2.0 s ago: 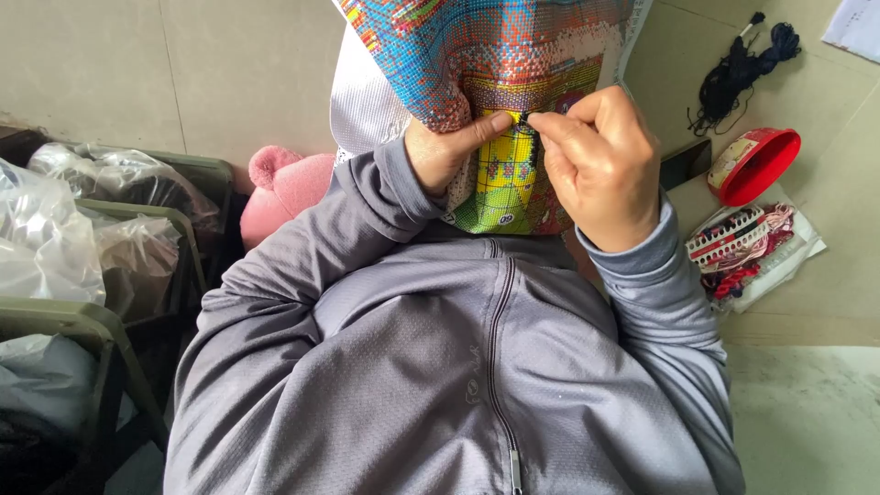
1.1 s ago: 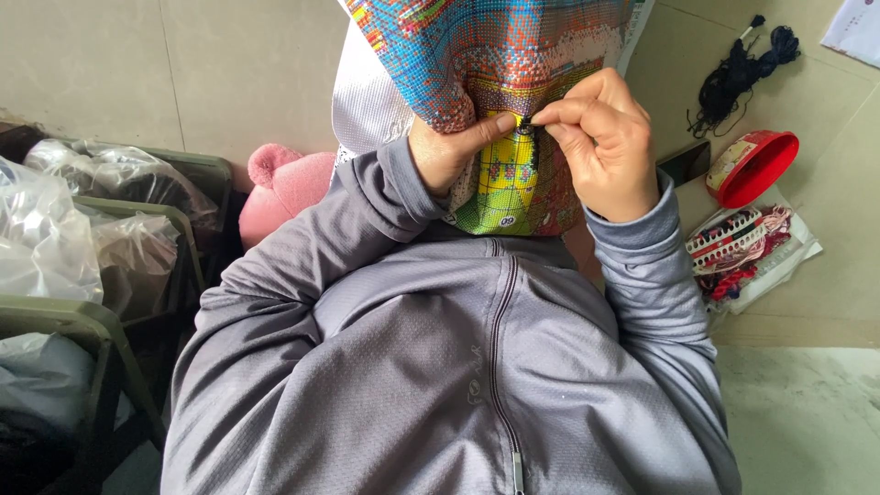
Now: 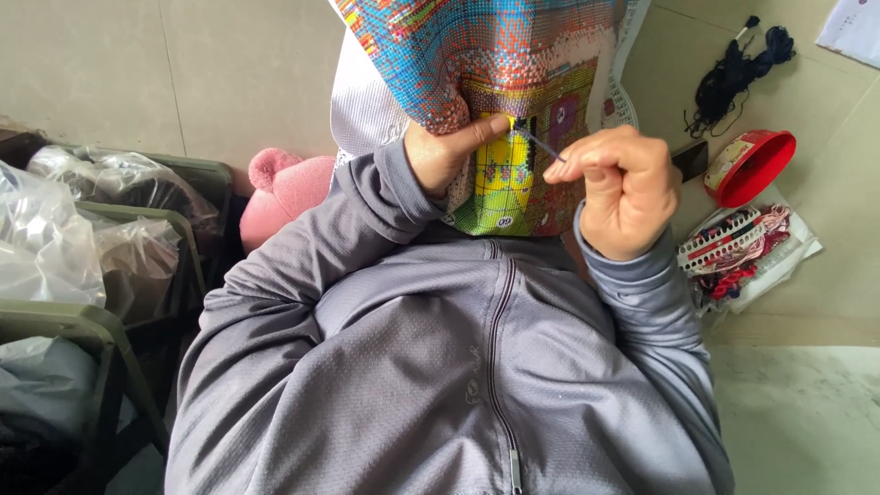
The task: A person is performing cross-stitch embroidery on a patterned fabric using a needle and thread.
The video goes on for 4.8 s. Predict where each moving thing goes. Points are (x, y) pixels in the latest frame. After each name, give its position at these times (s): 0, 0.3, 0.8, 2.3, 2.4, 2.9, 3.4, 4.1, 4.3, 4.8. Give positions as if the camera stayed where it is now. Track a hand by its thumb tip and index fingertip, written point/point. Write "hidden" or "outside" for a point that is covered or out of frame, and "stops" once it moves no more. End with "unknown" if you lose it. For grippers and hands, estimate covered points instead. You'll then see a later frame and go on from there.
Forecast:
needle with dark thread: (558, 157) (537, 134) (554, 181) (525, 119) (524, 121) (531, 121) (525, 123) (531, 128) (533, 129) (538, 133)
right hand: (604, 164)/(595, 158) (553, 127)/(548, 129) (563, 192)/(562, 192) (553, 128)/(532, 117) (557, 131)/(532, 120) (553, 111)/(536, 112) (543, 113)/(532, 113) (522, 110)/(506, 116) (529, 119)/(520, 113) (553, 126)/(550, 127)

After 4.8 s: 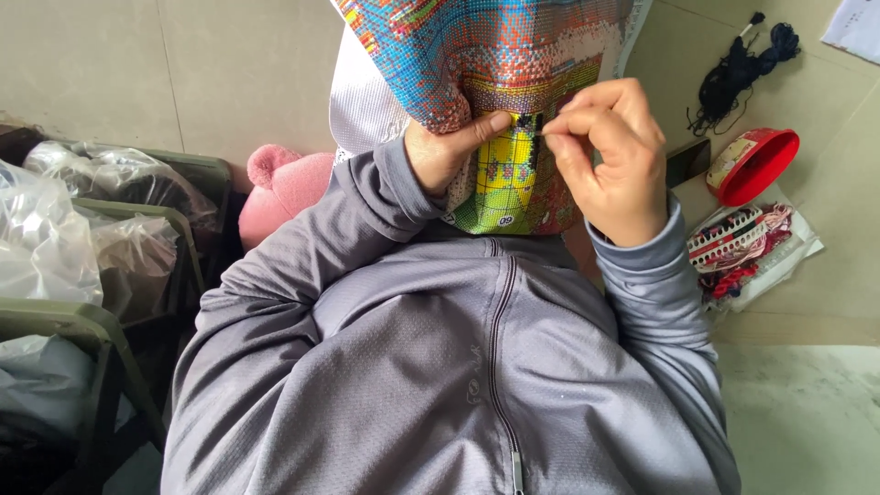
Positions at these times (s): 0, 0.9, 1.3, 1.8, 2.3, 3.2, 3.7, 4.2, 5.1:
needle with dark thread: (539, 133) (523, 118) (523, 119) (523, 121) (529, 124) (526, 126) (526, 125) (525, 125) (530, 116)
right hand: (555, 126)/(552, 128) (562, 125)/(531, 115) (563, 129)/(531, 115) (545, 119)/(534, 116) (547, 120)/(537, 119) (538, 123)/(535, 121) (538, 125)/(533, 120) (538, 122)/(532, 120) (539, 111)/(534, 100)

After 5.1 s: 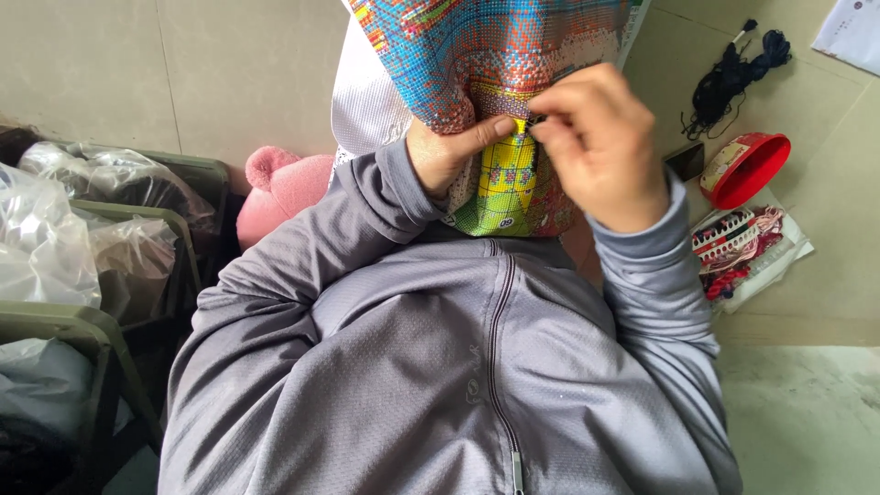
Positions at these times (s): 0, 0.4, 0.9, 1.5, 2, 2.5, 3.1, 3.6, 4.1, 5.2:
needle with dark thread: (532, 120) (544, 114) (562, 105) (543, 133) (529, 120) (532, 122) (529, 123) hidden hidden (553, 135)
right hand: (541, 115)/(536, 104) (506, 81)/(512, 85) (609, 53)/(613, 61) (559, 119)/(555, 125) (555, 120)/(535, 115) (550, 114)/(546, 116) (545, 107)/(537, 112) (523, 110)/(510, 115) (541, 104)/(534, 108) (567, 122)/(562, 124)

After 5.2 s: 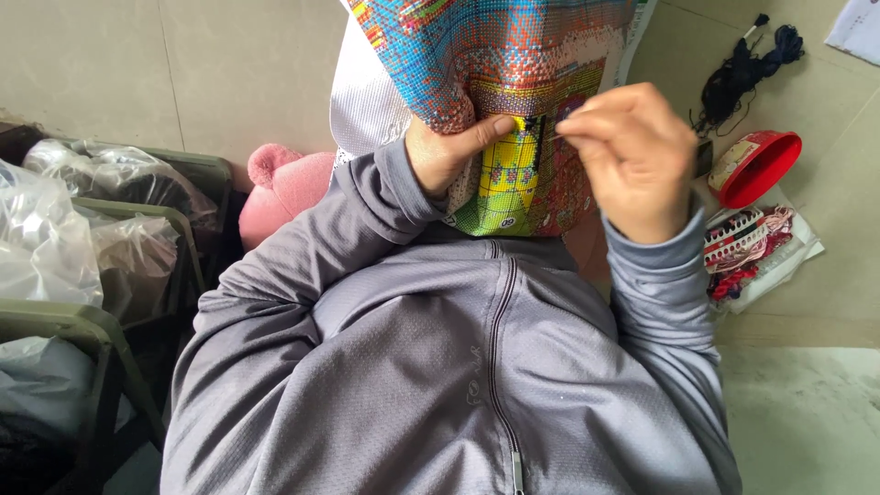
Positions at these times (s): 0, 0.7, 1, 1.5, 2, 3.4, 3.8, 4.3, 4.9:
colorful cross-stitch fabric: (500, 87) (502, 87) (504, 87) (502, 86) (503, 86) (533, 6) (501, 50) (521, 78) (524, 78)
needle with dark thread: (554, 136) (531, 123) (532, 123) (533, 125) (532, 124) hidden (553, 102) (553, 112) (558, 116)
left hand: (511, 117)/(512, 69) (515, 119)/(517, 70) (515, 117)/(514, 68) (516, 116)/(513, 67) (517, 117)/(515, 68) (530, 112)/(511, 49) (523, 87)/(501, 9) (536, 109)/(528, 51) (541, 109)/(538, 58)
right hand: (568, 123)/(563, 125) (562, 130)/(541, 120) (548, 121)/(543, 118) (551, 110)/(539, 115) (548, 114)/(540, 117) (631, 118)/(620, 136) (567, 86)/(565, 92) (580, 119)/(562, 109) (579, 109)/(570, 108)

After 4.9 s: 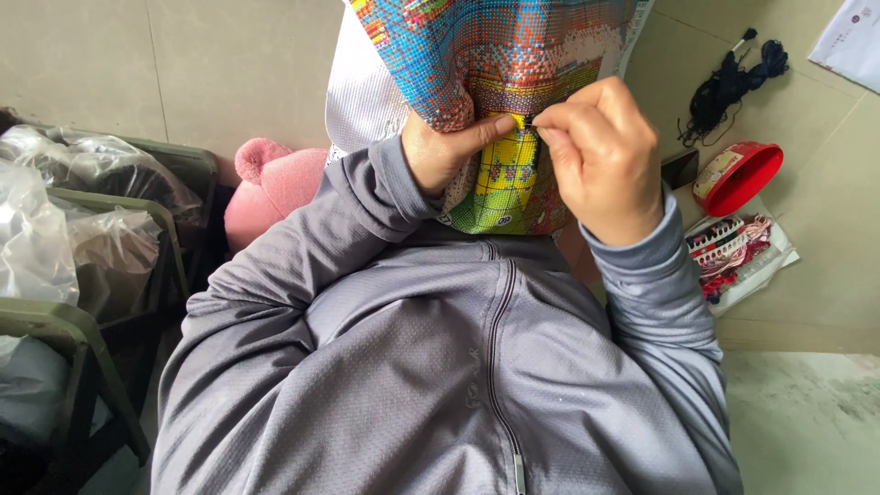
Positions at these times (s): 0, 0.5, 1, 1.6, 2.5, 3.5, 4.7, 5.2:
needle with dark thread: (531, 125) (529, 123) (523, 123) (542, 123) (526, 121) (525, 125) (552, 130) (524, 128)
right hand: (551, 119)/(543, 118) (545, 112)/(535, 117) (531, 112)/(537, 109) (574, 116)/(575, 118) (549, 123)/(534, 116) (544, 114)/(532, 120) (587, 125)/(578, 129) (550, 132)/(534, 124)

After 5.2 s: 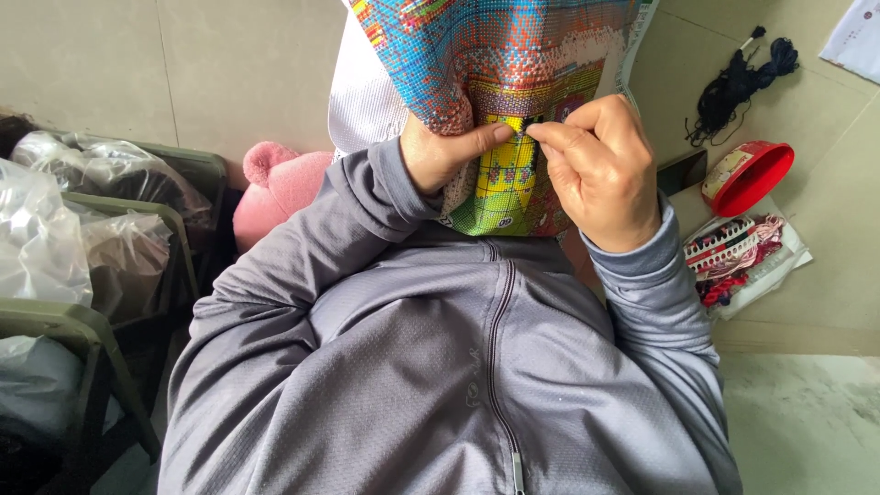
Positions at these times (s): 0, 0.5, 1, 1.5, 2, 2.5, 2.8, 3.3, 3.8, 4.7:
needle with dark thread: (525, 129) (524, 129) (526, 130) (536, 133) (548, 136) (530, 127) (526, 125) (527, 129) (524, 129) (577, 132)
left hand: (510, 127)/(502, 66) (510, 126)/(500, 69) (510, 126)/(504, 76) (517, 123)/(511, 64) (512, 124)/(511, 82) (511, 120)/(506, 65) (511, 120)/(506, 65) (513, 118)/(508, 65) (514, 121)/(511, 72) (512, 120)/(510, 77)
right hand: (551, 134)/(535, 125) (552, 125)/(533, 128) (544, 117)/(534, 124) (528, 120)/(507, 122) (595, 119)/(589, 117) (550, 128)/(537, 120) (560, 129)/(535, 123) (549, 123)/(534, 121) (541, 119)/(532, 121) (629, 110)/(623, 114)

